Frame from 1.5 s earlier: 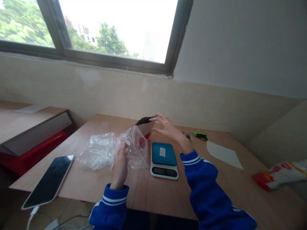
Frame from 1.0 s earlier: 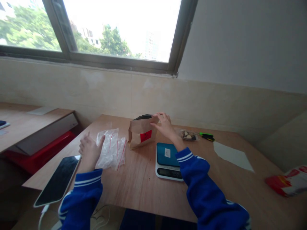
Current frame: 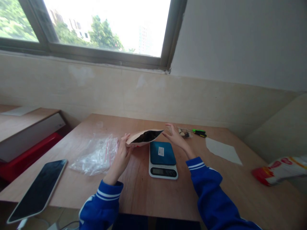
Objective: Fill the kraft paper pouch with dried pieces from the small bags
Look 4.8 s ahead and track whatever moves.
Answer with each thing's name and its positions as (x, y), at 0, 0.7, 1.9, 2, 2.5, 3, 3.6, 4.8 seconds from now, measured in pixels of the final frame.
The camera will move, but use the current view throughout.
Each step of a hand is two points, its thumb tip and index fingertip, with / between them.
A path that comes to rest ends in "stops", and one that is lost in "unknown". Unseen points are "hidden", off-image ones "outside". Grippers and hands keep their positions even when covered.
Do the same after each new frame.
kraft paper pouch: (144, 138) (143, 138) (140, 133) (140, 133) (145, 136) (154, 148) stops
clear zip bag of dried pieces: (184, 133) (181, 133) (212, 157) (215, 156) (270, 163) (226, 169) (185, 194) (156, 200)
clear zip bag of dried pieces: hidden hidden (203, 168) (203, 168) (228, 194) stops
left hand: (133, 145)/(130, 135) (129, 142)/(130, 136) (130, 141)/(128, 136) (130, 142)/(127, 136) (132, 145)/(130, 138) (145, 160)/(147, 151) (158, 170)/(159, 173) (155, 183)/(150, 192)
right hand: (164, 132)/(166, 124) (183, 135)/(182, 133) (213, 154)/(212, 156) (216, 152)/(215, 155) (282, 173)/(281, 176) (237, 172)/(229, 169) (180, 161)/(175, 156) (156, 188)/(148, 187)

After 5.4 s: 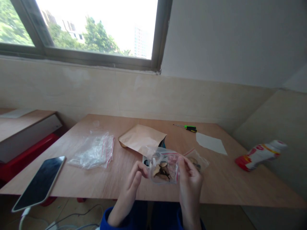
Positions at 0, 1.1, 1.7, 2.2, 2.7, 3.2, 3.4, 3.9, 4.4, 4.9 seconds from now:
clear zip bag of dried pieces: (162, 166) (151, 168) (142, 166) (144, 169) (136, 161) (102, 153) (102, 153) (100, 155) stops
handful of dried brown pieces: hidden hidden (157, 162) (155, 159) (171, 152) (183, 153) (182, 153) (186, 156) (151, 132) hidden
left hand: (141, 171)/(147, 176) (142, 167)/(145, 159) (134, 163)/(137, 159) (138, 165)/(145, 160) (132, 162)/(138, 158) (99, 150)/(96, 149) (101, 152)/(92, 149) (137, 153)/(145, 141) (131, 144)/(135, 135) (130, 142)/(132, 134)
right hand: (179, 157)/(174, 156) (153, 174)/(152, 162) (154, 165)/(156, 157) (157, 161)/(157, 152) (172, 159)/(175, 151) (185, 158)/(188, 154) (185, 158)/(187, 153) (189, 160)/(191, 155) (160, 132)/(154, 129) (147, 136)/(140, 132)

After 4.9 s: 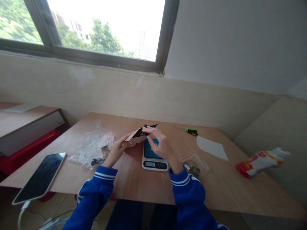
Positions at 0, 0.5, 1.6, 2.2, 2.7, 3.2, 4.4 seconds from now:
kraft paper pouch: (140, 135) (139, 136) (141, 137) (136, 129) (138, 131) (141, 136) (142, 137)
clear zip bag of dried pieces: (101, 152) (101, 152) (101, 152) (101, 152) (101, 152) (109, 154) (146, 184)
left hand: (131, 142)/(133, 133) (131, 142)/(134, 133) (132, 144)/(135, 135) (128, 134)/(128, 129) (129, 136)/(130, 128) (128, 140)/(134, 133) (134, 173)/(140, 174)
right hand: (149, 137)/(141, 131) (147, 136)/(146, 128) (155, 126)/(150, 123) (126, 158)/(122, 157) unknown

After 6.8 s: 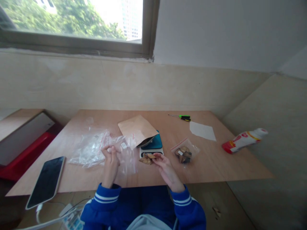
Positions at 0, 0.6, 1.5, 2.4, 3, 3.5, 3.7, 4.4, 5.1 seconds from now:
kraft paper pouch: (138, 130) (138, 130) (130, 132) (138, 128) stops
clear zip bag of dried pieces: (119, 161) (88, 146) stops
clear zip bag of dried pieces: (185, 153) (185, 153) (185, 153) (186, 150) (185, 154) (145, 157) (140, 161) (135, 167) (145, 158)
handful of dried brown pieces: (147, 158) (153, 155) (135, 121) hidden hidden hidden hidden hidden hidden
right hand: (153, 159)/(154, 155) (159, 156)/(161, 153) (139, 119)/(134, 121) (174, 145)/(187, 146) (181, 147)/(185, 146) (147, 151)/(147, 154) (142, 157)/(140, 159) (139, 163)/(137, 167) (159, 147)/(157, 149)

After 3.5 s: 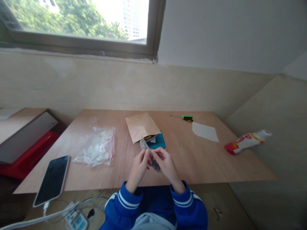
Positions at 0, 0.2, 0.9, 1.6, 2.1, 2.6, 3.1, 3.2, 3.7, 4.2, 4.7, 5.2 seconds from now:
kraft paper pouch: (142, 128) (142, 128) (142, 128) (142, 128) (142, 128) (142, 128) (142, 128) (142, 128) (142, 128) (143, 125) (135, 128) (135, 126)
clear zip bag of dried pieces: (151, 157) (146, 162) (142, 167) (152, 159) (149, 159) (148, 159) (124, 157) (124, 160) (127, 163) stops
handful of dried brown pieces: hidden hidden hidden hidden hidden (147, 164) (159, 148) (161, 148) (164, 149) (162, 129) (139, 116) (138, 114)
left hand: (151, 150)/(152, 158) (146, 153)/(146, 165) (145, 161)/(142, 172) (137, 160)/(146, 157) (141, 159)/(142, 161) (138, 158)/(140, 162) (120, 159)/(124, 161) (119, 161)/(122, 164) (134, 149)/(131, 140) (136, 127)/(137, 126) (133, 120)/(134, 121) (129, 117)/(131, 119)
right hand: (152, 152)/(151, 154) (147, 157)/(145, 159) (144, 163)/(143, 167) (165, 147)/(163, 149) (150, 157)/(148, 150) (147, 162)/(150, 155) (162, 151)/(162, 147) (164, 150)/(164, 147) (168, 151)/(168, 148) (164, 134)/(165, 126) (140, 118)/(136, 112) (140, 114)/(136, 110)

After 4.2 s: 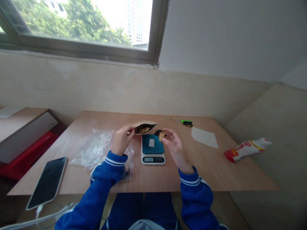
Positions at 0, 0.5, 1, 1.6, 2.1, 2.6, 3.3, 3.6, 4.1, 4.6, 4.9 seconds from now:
kraft paper pouch: (142, 129) (133, 132) (133, 131) (133, 129) (131, 129) (139, 135) stops
clear zip bag of dried pieces: (127, 167) (127, 167) (127, 167) (127, 167) (127, 167) (121, 164) (122, 155) (131, 153) (134, 155) (115, 164) (119, 167)
handful of dried brown pieces: (161, 134) (138, 119) (138, 118) hidden hidden hidden hidden hidden hidden hidden hidden
handful of dried dark pieces: hidden hidden hidden hidden hidden hidden hidden hidden (136, 164) (146, 157) (163, 150)
left hand: (134, 131)/(136, 129) (132, 124)/(133, 125) (128, 120)/(130, 122) (127, 128)/(128, 127) (118, 134)/(117, 131) (120, 165)/(114, 163) (115, 160)/(114, 154) (123, 156)/(122, 149) (123, 156)/(123, 150) (106, 167)/(107, 166) (117, 171)/(105, 166)
right hand: (163, 139)/(164, 131) (139, 122)/(135, 116) (139, 118)/(135, 114) (142, 115)/(141, 116) (138, 114)/(138, 115) (156, 134)/(160, 131) (150, 149)/(147, 148) (141, 156)/(138, 154) (135, 169)/(134, 160) (143, 162)/(147, 157) (161, 153)/(164, 150)

